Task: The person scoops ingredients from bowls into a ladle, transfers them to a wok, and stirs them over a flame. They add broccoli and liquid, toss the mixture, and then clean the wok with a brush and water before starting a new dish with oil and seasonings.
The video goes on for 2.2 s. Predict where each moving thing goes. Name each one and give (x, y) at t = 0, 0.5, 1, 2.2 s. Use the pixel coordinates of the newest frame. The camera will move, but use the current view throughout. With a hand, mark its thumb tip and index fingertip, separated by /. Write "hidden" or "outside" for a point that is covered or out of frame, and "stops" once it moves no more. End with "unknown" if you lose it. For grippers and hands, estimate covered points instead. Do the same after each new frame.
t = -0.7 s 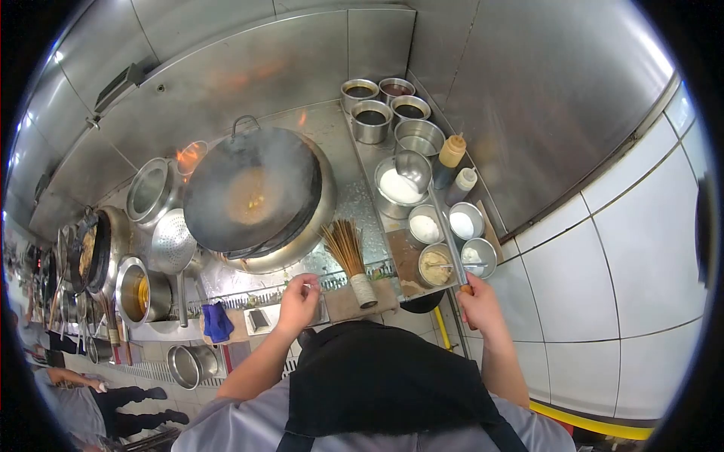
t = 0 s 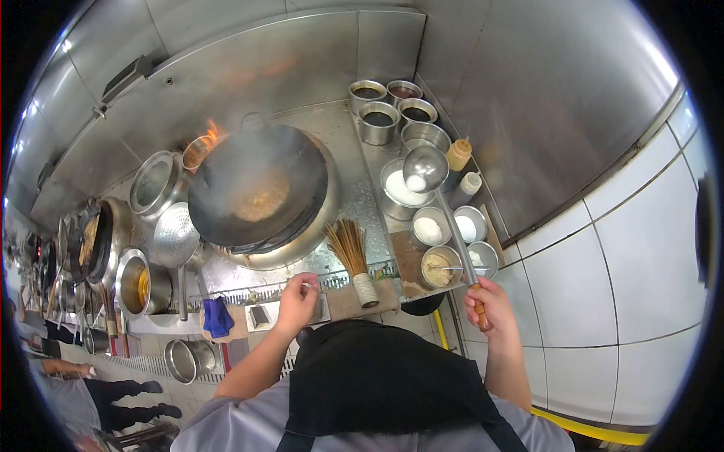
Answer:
long-handled steel ladle: (442, 201) (346, 187) (262, 208) (270, 185)
left hand: (314, 286)/(313, 278) (247, 242)/(243, 242) (257, 268)/(249, 260) (310, 317)/(315, 314)
right hand: (471, 290)/(467, 282) (421, 265)/(403, 257) (298, 257)/(299, 255) (325, 227)/(320, 223)

